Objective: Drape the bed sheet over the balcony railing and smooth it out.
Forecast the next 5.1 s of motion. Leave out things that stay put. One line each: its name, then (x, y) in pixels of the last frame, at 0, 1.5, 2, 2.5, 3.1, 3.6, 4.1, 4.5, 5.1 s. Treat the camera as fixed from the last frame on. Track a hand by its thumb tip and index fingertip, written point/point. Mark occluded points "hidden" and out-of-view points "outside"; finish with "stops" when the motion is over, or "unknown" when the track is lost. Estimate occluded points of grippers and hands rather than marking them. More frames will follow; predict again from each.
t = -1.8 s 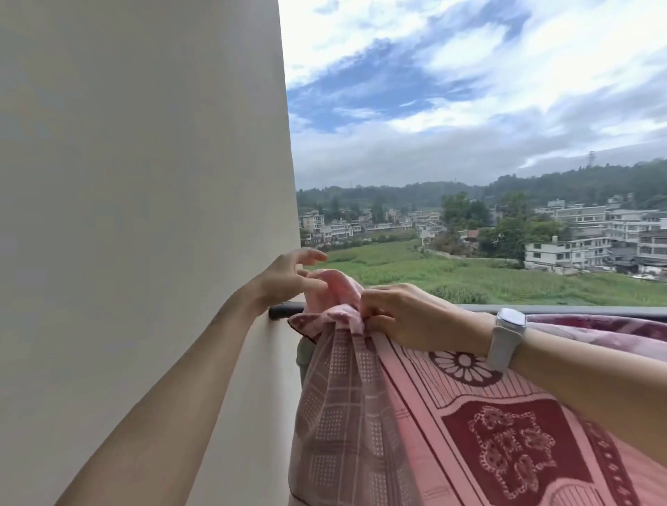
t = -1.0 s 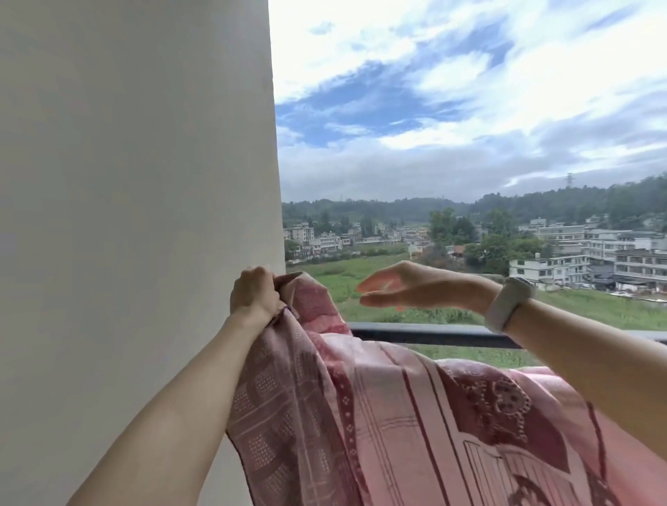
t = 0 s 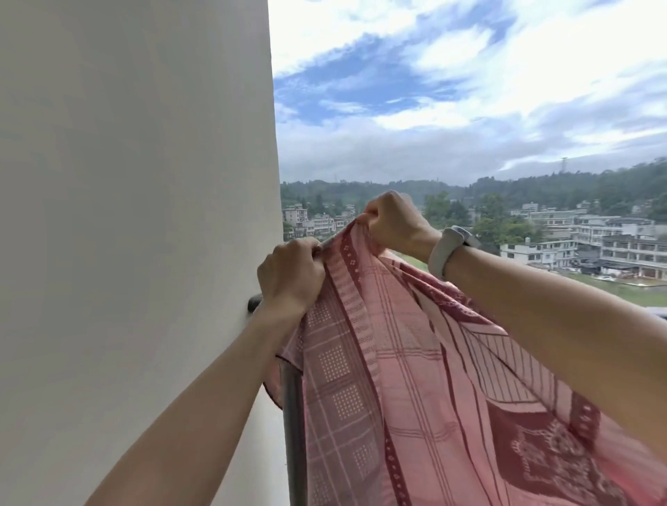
pink floral patterned bed sheet: (448, 396) (467, 394) (517, 436) (519, 492) (473, 495) (459, 403) (565, 493) outside outside
left hand: (323, 244)/(320, 258) (349, 213)/(332, 220) (397, 308)/(380, 322) (337, 329)/(308, 330) (267, 271)/(265, 285) (378, 283)/(367, 286) (415, 307)/(410, 300) outside (628, 221)/(618, 223)
right hand: (364, 216)/(370, 228) (414, 250)/(419, 257) (424, 281)/(422, 268) (396, 307)/(395, 310) (401, 276)/(406, 279) (421, 288)/(419, 291) (625, 317)/(604, 308) outside outside

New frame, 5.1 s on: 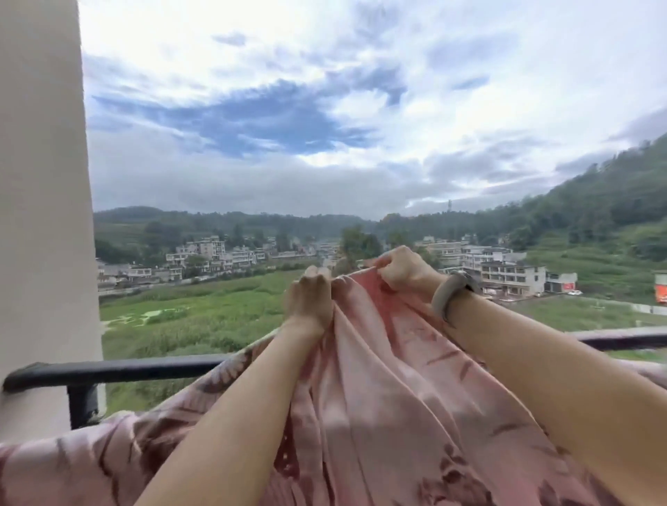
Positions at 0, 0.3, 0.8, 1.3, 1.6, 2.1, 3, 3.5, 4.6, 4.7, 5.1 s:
pink floral patterned bed sheet: (386, 407) (414, 497) outside outside outside outside outside outside outside outside outside
left hand: (322, 285)/(324, 286) (367, 332)/(363, 335) (570, 383)/(546, 389) (638, 340)/(609, 348) (628, 347)/(591, 352) outside/(197, 449) outside outside outside outside outside
right hand: (383, 270)/(370, 265) (438, 350)/(425, 342) (628, 393)/(617, 396) outside (666, 328)/outside (378, 494)/(366, 408) outside outside outside outside outside

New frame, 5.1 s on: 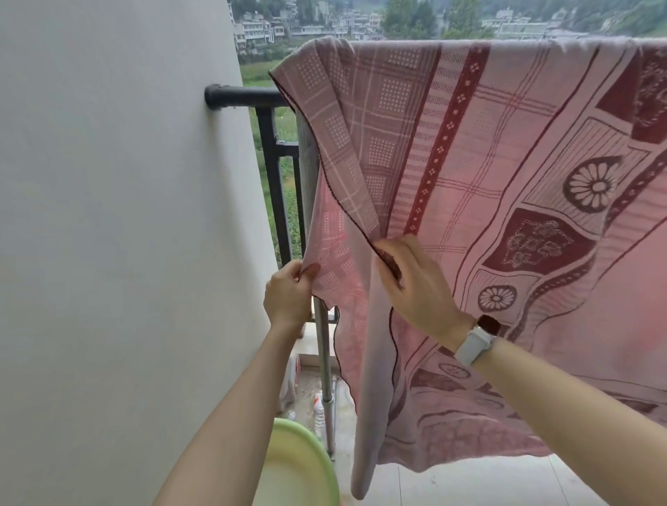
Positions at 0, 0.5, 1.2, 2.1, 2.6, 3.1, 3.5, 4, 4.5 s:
pink floral patterned bed sheet: (495, 250) (483, 260) (468, 142) (425, 243) (430, 241) (442, 243) (428, 245) (432, 232) (467, 200)
left hand: (315, 261)/(312, 277) (275, 132)/(310, 146) outside (287, 177)/(285, 163) (293, 230)/(291, 203) (262, 220)/(272, 228) (244, 219)/(256, 221) (265, 87)/(201, 41) (310, 29)/(316, 29)
right hand: (377, 258)/(374, 241) (388, 171)/(370, 153) outside (333, 135)/(321, 98) (307, 162)/(310, 158) (329, 171)/(322, 165) (290, 251)/(276, 222) (393, 97)/(393, 59) outside

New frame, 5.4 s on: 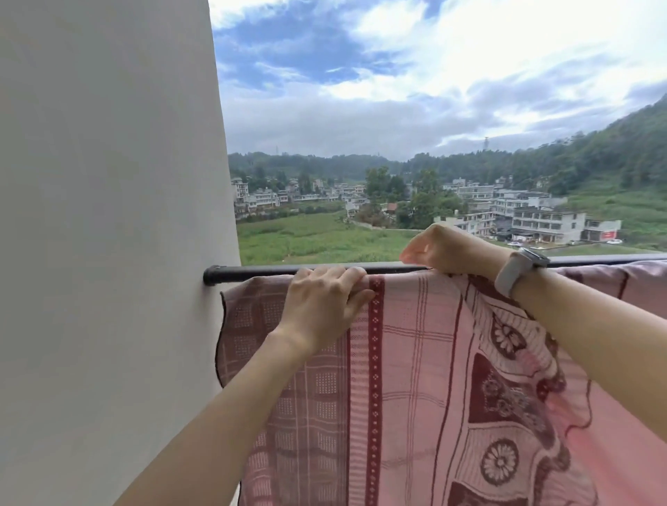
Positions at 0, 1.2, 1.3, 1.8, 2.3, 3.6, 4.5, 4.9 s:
pink floral patterned bed sheet: (448, 391) outside outside outside outside outside outside outside
left hand: (372, 290)/(362, 275) (534, 255)/(517, 280) (588, 258)/(564, 251) (648, 256)/(616, 268) outside outside outside outside
right hand: (404, 258)/(399, 258) outside/(663, 259) outside (657, 248)/(645, 251) outside outside outside outside

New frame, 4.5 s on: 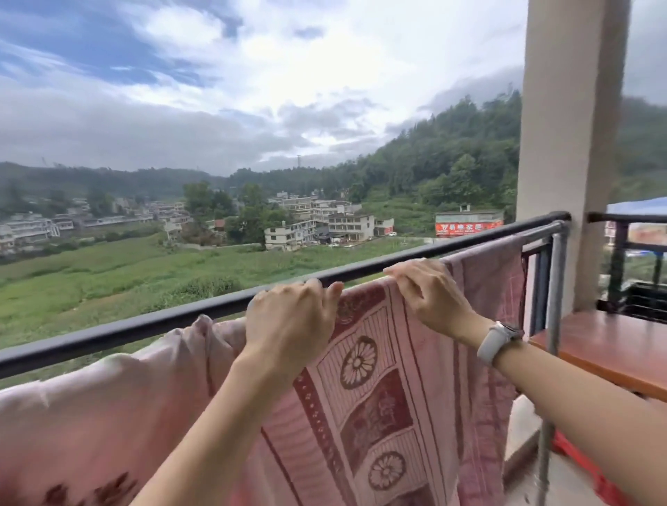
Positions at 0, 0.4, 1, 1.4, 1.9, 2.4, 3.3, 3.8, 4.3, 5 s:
pink floral patterned bed sheet: (302, 402) (398, 325) (500, 279) (551, 274) (603, 276) (630, 248) (595, 257) (584, 274) (575, 280) (558, 291)
left hand: (342, 280)/(320, 298) (474, 246)/(468, 249) (534, 221)/(533, 233) (551, 225)/(539, 226) (552, 232)/(542, 227) (566, 199)/(563, 196) (572, 227)/(567, 224) (576, 277)/(592, 278) (572, 285)/(589, 285) (578, 317)/(589, 321)
right hand: (398, 275)/(387, 271) (524, 246)/(509, 235) (551, 213)/(550, 214) (550, 223)/(539, 225) (560, 222)/(548, 224) (556, 223)/(540, 224) (539, 228)/(540, 227) (528, 257)/(531, 257) (528, 278)/(526, 277) (525, 295)/(525, 299)

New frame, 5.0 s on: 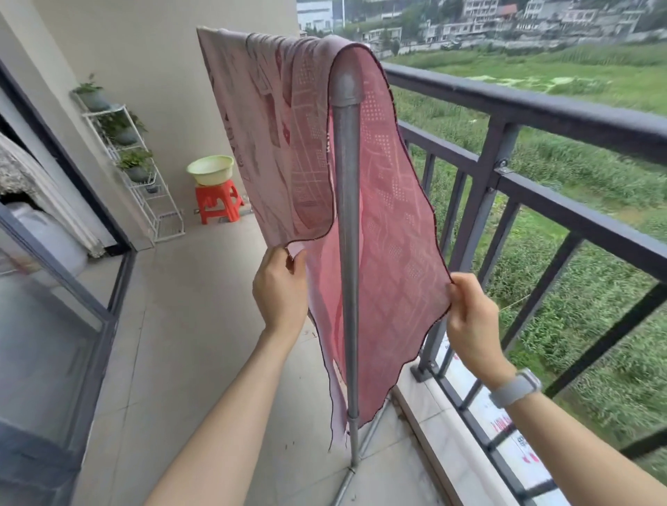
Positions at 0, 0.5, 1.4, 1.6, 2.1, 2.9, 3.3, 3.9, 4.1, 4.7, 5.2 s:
pink floral patterned bed sheet: (313, 198) (308, 195) (298, 197) (293, 199) (210, 178) (228, 147) (235, 125) (235, 116) (227, 112) (216, 101) (214, 82)
left hand: (298, 252)/(292, 268) (321, 305)/(312, 322) (352, 360)/(344, 369) (350, 362)/(343, 352) (253, 221)/(260, 205) (243, 61)/(252, 30) (238, 41)/(269, 42) (245, 49)/(261, 39) (224, 34)/(254, 36) (218, 40)/(238, 31) (219, 33)/(225, 27)
right hand: (451, 282)/(443, 284) (428, 300)/(423, 300) (385, 327)/(391, 339) (374, 320)/(373, 315) (327, 189)/(372, 143) (265, 73)/(273, 21) (263, 70)/(268, 31) (255, 66)/(267, 35) (244, 63)/(253, 31) (224, 50)/(238, 35) (218, 41)/(225, 30)

